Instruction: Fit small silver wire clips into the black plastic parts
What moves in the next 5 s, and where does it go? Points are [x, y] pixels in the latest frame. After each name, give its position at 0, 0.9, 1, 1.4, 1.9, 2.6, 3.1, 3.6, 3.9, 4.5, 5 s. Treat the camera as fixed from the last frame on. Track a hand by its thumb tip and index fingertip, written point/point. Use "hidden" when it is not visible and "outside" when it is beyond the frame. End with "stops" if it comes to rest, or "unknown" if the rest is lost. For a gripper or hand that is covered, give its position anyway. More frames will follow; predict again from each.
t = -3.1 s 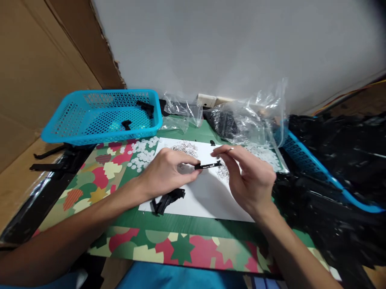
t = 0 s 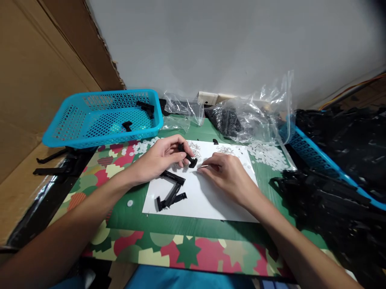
black plastic part with hooked end: [187, 155] [185, 154] [188, 158] [193, 165] [194, 165] [190, 163] [189, 164] [196, 161] [193, 160] [192, 168] [194, 173]
thin silver metal pick tool: [205, 166] [213, 152] [213, 153] [209, 158] [209, 161] [214, 146] hidden hidden hidden [209, 163] [210, 166]
left hand: [190, 153]/[191, 152] [188, 143]/[195, 137] [191, 145]/[196, 142] [201, 155]/[197, 152] [203, 167]/[204, 159] [200, 154]/[200, 154] [199, 154]/[197, 166] [200, 152]/[206, 159] [199, 163]/[205, 157] [201, 171]/[207, 167] [200, 176]/[207, 172]
right hand: [201, 168]/[199, 169] [210, 155]/[210, 157] [211, 155]/[208, 156] [211, 161]/[209, 152] [212, 161]/[208, 157] [213, 155]/[209, 154] [205, 165]/[204, 154] [208, 162]/[208, 156] [208, 164]/[205, 156] [210, 162]/[204, 164] [208, 165]/[202, 166]

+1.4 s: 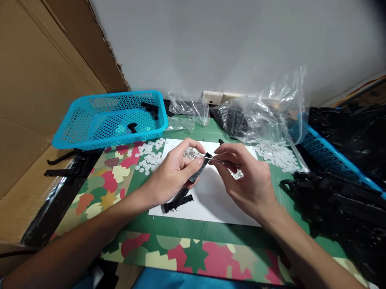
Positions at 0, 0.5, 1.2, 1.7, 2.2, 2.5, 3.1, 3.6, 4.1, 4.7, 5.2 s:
black plastic part with hooked end: [200, 167] [201, 168] [198, 166] [196, 166] [203, 163] [200, 162] [199, 170] [201, 175] [205, 170] [199, 185] [198, 187]
thin silver metal pick tool: [216, 160] [216, 162] [221, 148] hidden hidden hidden [216, 164] [216, 168] [229, 164] [218, 197] [217, 196]
left hand: [208, 157]/[204, 154] [210, 169]/[210, 160] [207, 156]/[206, 155] [205, 155]/[204, 168] [207, 154]/[213, 161] [206, 165]/[212, 159] [207, 173]/[214, 169] [207, 179]/[214, 174] [208, 161]/[206, 170] [209, 170]/[200, 187] [209, 176]/[198, 189]
right hand: [218, 163]/[217, 154] [219, 163]/[215, 159] [221, 156]/[216, 156] [212, 167]/[211, 156] [215, 164]/[214, 158] [215, 166]/[212, 158] [216, 164]/[211, 165] [214, 166]/[208, 168] [222, 171]/[221, 169] [214, 198]/[208, 200] [213, 200]/[209, 201]

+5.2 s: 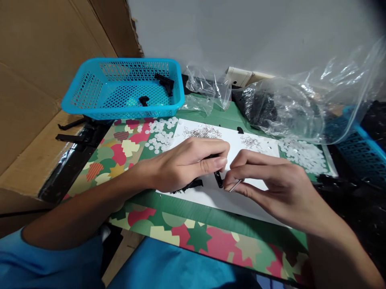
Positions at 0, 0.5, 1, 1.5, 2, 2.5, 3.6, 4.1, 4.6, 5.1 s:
black plastic part with hooked end: [217, 173] [217, 165] [215, 159] [214, 163] [215, 161] [215, 161] [219, 163] [218, 165] stops
thin silver metal pick tool: [235, 185] [233, 180] [241, 173] [235, 181] [236, 175] [234, 176] [241, 178] [234, 180] [231, 184] [236, 183]
left hand: [234, 162]/[215, 175] [232, 155]/[217, 167] [229, 142]/[220, 160] [230, 147]/[217, 164] [230, 144]/[218, 161] [231, 147]/[219, 162] [233, 153]/[221, 163] [235, 152]/[219, 164] stops
right hand: [229, 189]/[225, 189] [231, 179]/[225, 182] [236, 175]/[232, 172] [237, 174]/[225, 178] [235, 177]/[223, 173] [233, 179]/[225, 177] [240, 176]/[232, 177] [236, 177]/[230, 182] [236, 178]/[225, 180] [232, 181]/[226, 184]

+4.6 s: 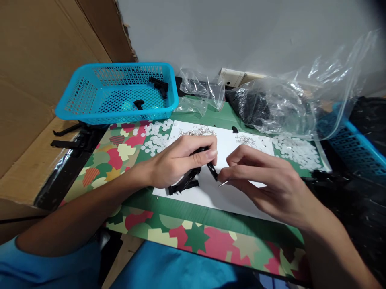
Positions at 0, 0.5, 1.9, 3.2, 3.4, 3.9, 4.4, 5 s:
black plastic part with hooked end: [210, 166] [210, 166] [212, 156] [211, 162] [214, 165] [216, 158] [210, 153] [222, 155]
thin silver metal pick tool: [225, 183] [229, 182] [248, 156] [238, 184] [236, 185] [250, 179] [245, 166] [251, 158]
left hand: [225, 153]/[212, 166] [224, 152]/[212, 166] [220, 145]/[214, 157] [222, 161]/[218, 165] [224, 159]/[220, 167] [218, 154]/[217, 162] [218, 158]/[216, 159] [218, 170]/[227, 160]
right hand: [230, 178]/[219, 180] [226, 180]/[220, 184] [224, 164]/[220, 164] [241, 166]/[231, 161] [244, 172]/[231, 164] [230, 159]/[226, 159] [233, 155]/[227, 161] [234, 151]/[235, 156]

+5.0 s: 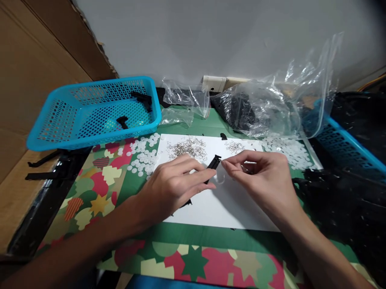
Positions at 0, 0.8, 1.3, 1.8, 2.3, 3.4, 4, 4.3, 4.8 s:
black plastic part with hooked end: [210, 169] [206, 174] [204, 174] [207, 173] [207, 172] [197, 155] [182, 149] [183, 151] [194, 167]
thin silver metal pick tool: [240, 169] [229, 175] [247, 147] [232, 153] [233, 154] [236, 150] [208, 148] [213, 147] [214, 151]
left hand: [209, 186]/[216, 174] [213, 186]/[215, 178] [210, 181]/[213, 173] [210, 183]/[212, 178] [207, 181]/[213, 176] [197, 152]/[202, 153] [179, 136]/[185, 146] [182, 138]/[186, 148] [199, 153]/[201, 160]
right hand: [223, 163]/[225, 168] [220, 167]/[219, 172] [235, 150]/[225, 151] [223, 151]/[217, 155] [222, 155]/[215, 157] [227, 147]/[220, 149] [207, 152]/[205, 155] [212, 150]/[214, 157] [209, 153]/[211, 153]

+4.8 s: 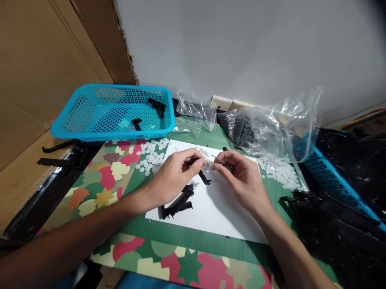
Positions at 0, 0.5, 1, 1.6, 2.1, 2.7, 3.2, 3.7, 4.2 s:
black plastic part with hooked end: [201, 173] [191, 162] [198, 174] [204, 179] [198, 169] [202, 172] [211, 191] [211, 195] [212, 194]
thin silver metal pick tool: [219, 161] [217, 161] [221, 162] [221, 163] [241, 167] [241, 168] [220, 170] [223, 175] [225, 181]
left hand: [207, 161]/[208, 168] [193, 145]/[192, 158] [203, 156]/[204, 167] [210, 164]/[210, 168] [203, 156]/[196, 164] [209, 158]/[204, 165] [213, 159]/[209, 179] [211, 162]/[209, 184] [211, 163]/[211, 185]
right hand: [215, 163]/[216, 163] [214, 166]/[213, 167] [213, 165]/[214, 169] [211, 163]/[211, 169] [233, 167]/[233, 170] [229, 168]/[230, 170] [213, 172]/[214, 172] [214, 174]/[214, 174] [216, 176]/[210, 173]

